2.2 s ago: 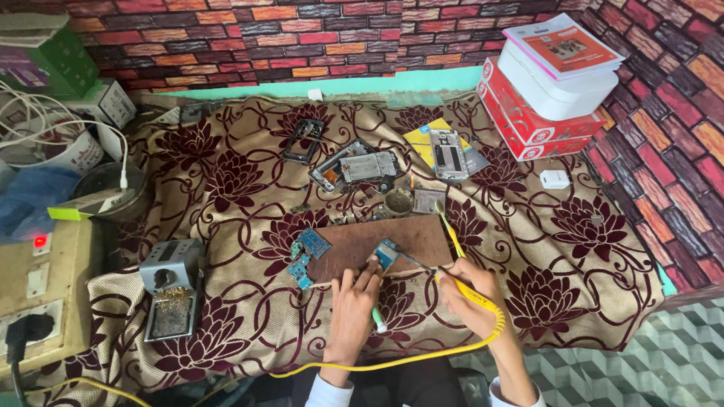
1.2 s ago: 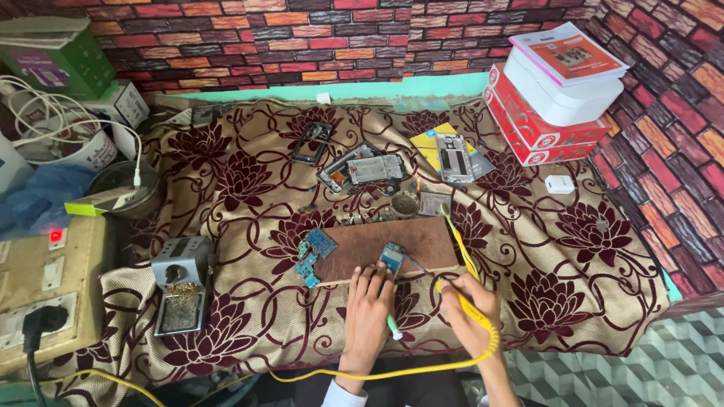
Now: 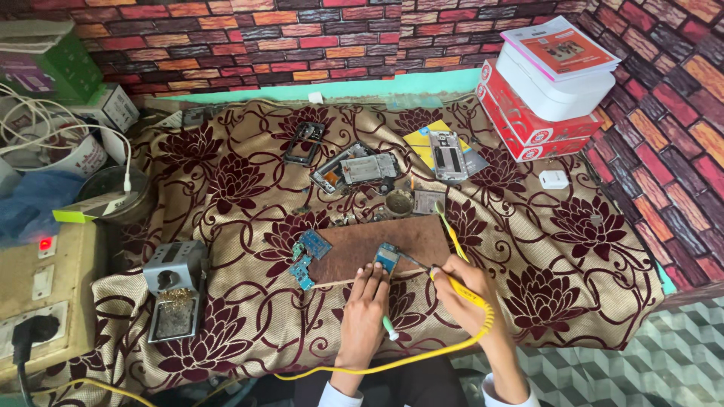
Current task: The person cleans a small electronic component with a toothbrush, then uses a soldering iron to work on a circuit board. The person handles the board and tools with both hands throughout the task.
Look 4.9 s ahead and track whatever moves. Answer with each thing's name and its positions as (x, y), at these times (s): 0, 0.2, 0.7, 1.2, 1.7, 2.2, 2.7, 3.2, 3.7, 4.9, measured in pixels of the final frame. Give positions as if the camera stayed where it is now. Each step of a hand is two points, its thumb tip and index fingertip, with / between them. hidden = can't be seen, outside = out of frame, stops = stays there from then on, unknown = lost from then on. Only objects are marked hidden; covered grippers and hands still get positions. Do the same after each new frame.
yellow soldering iron: (447, 279) (445, 274) (448, 271) (451, 274) (449, 275) (437, 263) (454, 295) (454, 299) (448, 263) (441, 239)
right hand: (436, 274)/(443, 282) (443, 268)/(447, 282) (442, 267)/(450, 278) (438, 275)/(444, 280) (440, 272)/(447, 283) (437, 263)/(440, 275) (453, 292)/(456, 300) (447, 301)/(449, 300) (441, 258)/(452, 267) (433, 237)/(447, 242)

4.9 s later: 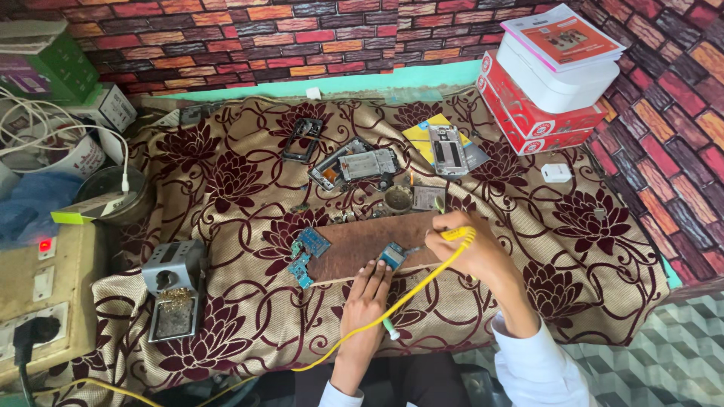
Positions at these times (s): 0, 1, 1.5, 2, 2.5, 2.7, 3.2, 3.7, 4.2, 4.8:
yellow soldering iron: (441, 237) (452, 206) (434, 210) (461, 270) (462, 308) (459, 308) (457, 308) (455, 310) (455, 306) (451, 302)
right hand: (433, 235)/(447, 239) (447, 202)/(455, 209) (425, 204)/(432, 209) (463, 269)/(463, 272) (463, 311)/(463, 309) (460, 309)/(459, 305) (458, 307)/(457, 306) (456, 310)/(455, 309) (457, 304)/(454, 314) (455, 299)/(451, 312)

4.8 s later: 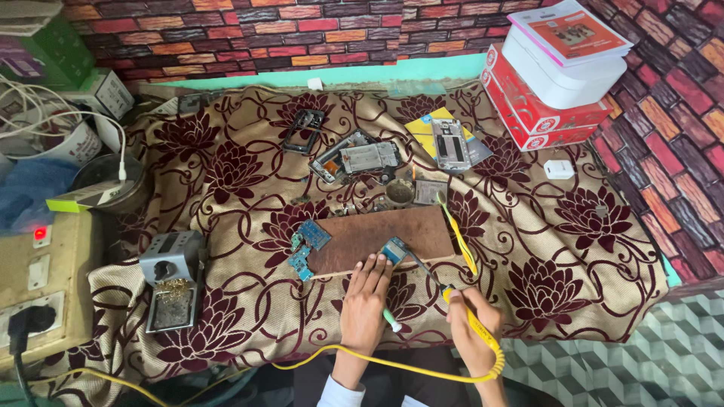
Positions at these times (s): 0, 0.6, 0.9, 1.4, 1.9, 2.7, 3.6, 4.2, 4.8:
yellow soldering iron: (451, 297) (442, 308) (431, 311) (426, 316) (427, 313) (450, 292) (461, 293) (458, 300) (453, 296)
right hand: (455, 294)/(451, 308) (442, 307)/(447, 306) (427, 315)/(432, 310) (421, 321)/(427, 312) (421, 319)/(429, 307) (443, 289)/(449, 304) (461, 288)/(465, 300) (459, 296)/(461, 303) (456, 291)/(458, 306)

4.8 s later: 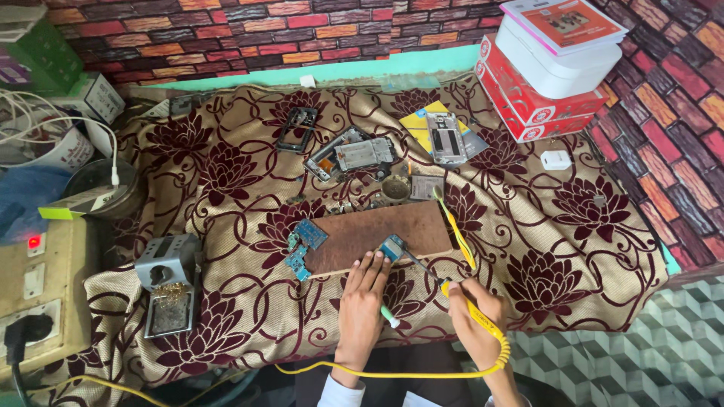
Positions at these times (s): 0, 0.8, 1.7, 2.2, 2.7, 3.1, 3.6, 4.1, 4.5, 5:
yellow soldering iron: (450, 292) (440, 300) (432, 307) (437, 303) (445, 305) (453, 287) (451, 284) (457, 275) stops
right hand: (453, 286)/(456, 302) (440, 299)/(443, 309) (428, 308)/(432, 307) (438, 302)/(440, 307) (446, 303)/(448, 303) (454, 282)/(460, 297) (442, 283)/(451, 289) (454, 269)/(466, 283) (448, 272)/(458, 278) (454, 266)/(458, 279)

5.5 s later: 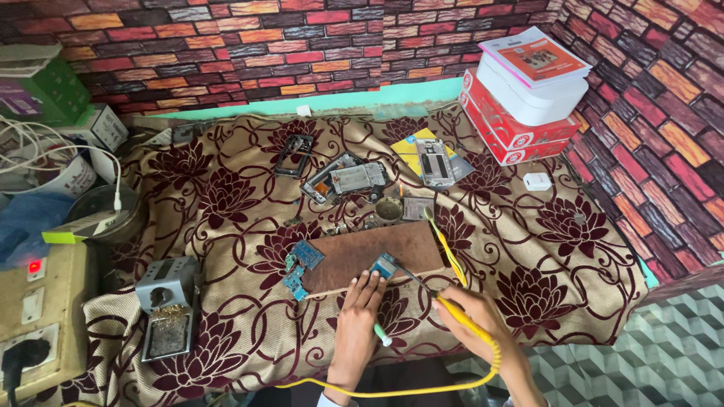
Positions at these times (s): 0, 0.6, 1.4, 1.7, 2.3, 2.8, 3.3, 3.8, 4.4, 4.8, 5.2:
yellow soldering iron: (441, 302) (450, 301) (436, 315) (446, 303) (439, 316) (438, 315) (445, 315) (451, 309) (434, 316) (448, 305) (435, 313)
right hand: (436, 307)/(441, 310) (451, 296)/(453, 310) (434, 317)/(435, 311) (447, 304)/(445, 309) (438, 320)/(440, 314) (435, 321)/(438, 314) (445, 322)/(447, 313) (455, 306)/(449, 316) (431, 324)/(432, 316) (450, 301)/(446, 311) (431, 321)/(434, 312)

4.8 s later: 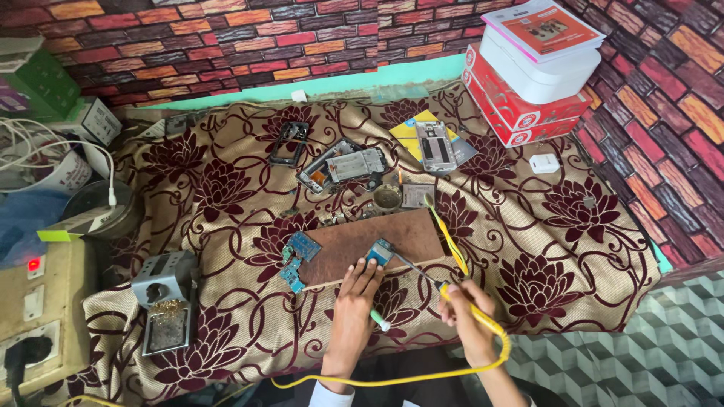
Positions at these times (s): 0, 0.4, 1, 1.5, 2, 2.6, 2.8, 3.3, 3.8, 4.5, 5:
yellow soldering iron: (449, 293) (436, 302) (450, 286) (432, 300) (457, 286) (455, 292) (456, 276) (422, 218) (439, 263) (439, 302) (433, 304)
left hand: (362, 306)/(378, 265) (363, 304)/(377, 265) (363, 303)/(377, 263) (362, 305)/(376, 264) (358, 303)/(375, 265) (357, 301)/(374, 265) (356, 299)/(372, 265) (363, 294)/(371, 267) (363, 286)/(367, 264) (359, 289)/(369, 260) (357, 296)/(369, 261)
right hand: (451, 289)/(447, 299) (432, 310)/(434, 301) (453, 283)/(448, 291) (428, 306)/(431, 299) (458, 284)/(455, 292) (456, 292)/(454, 298) (456, 276)/(456, 282) (413, 213)/(418, 220) (438, 262)/(438, 266) (441, 305)/(443, 300) (435, 308)/(435, 306)

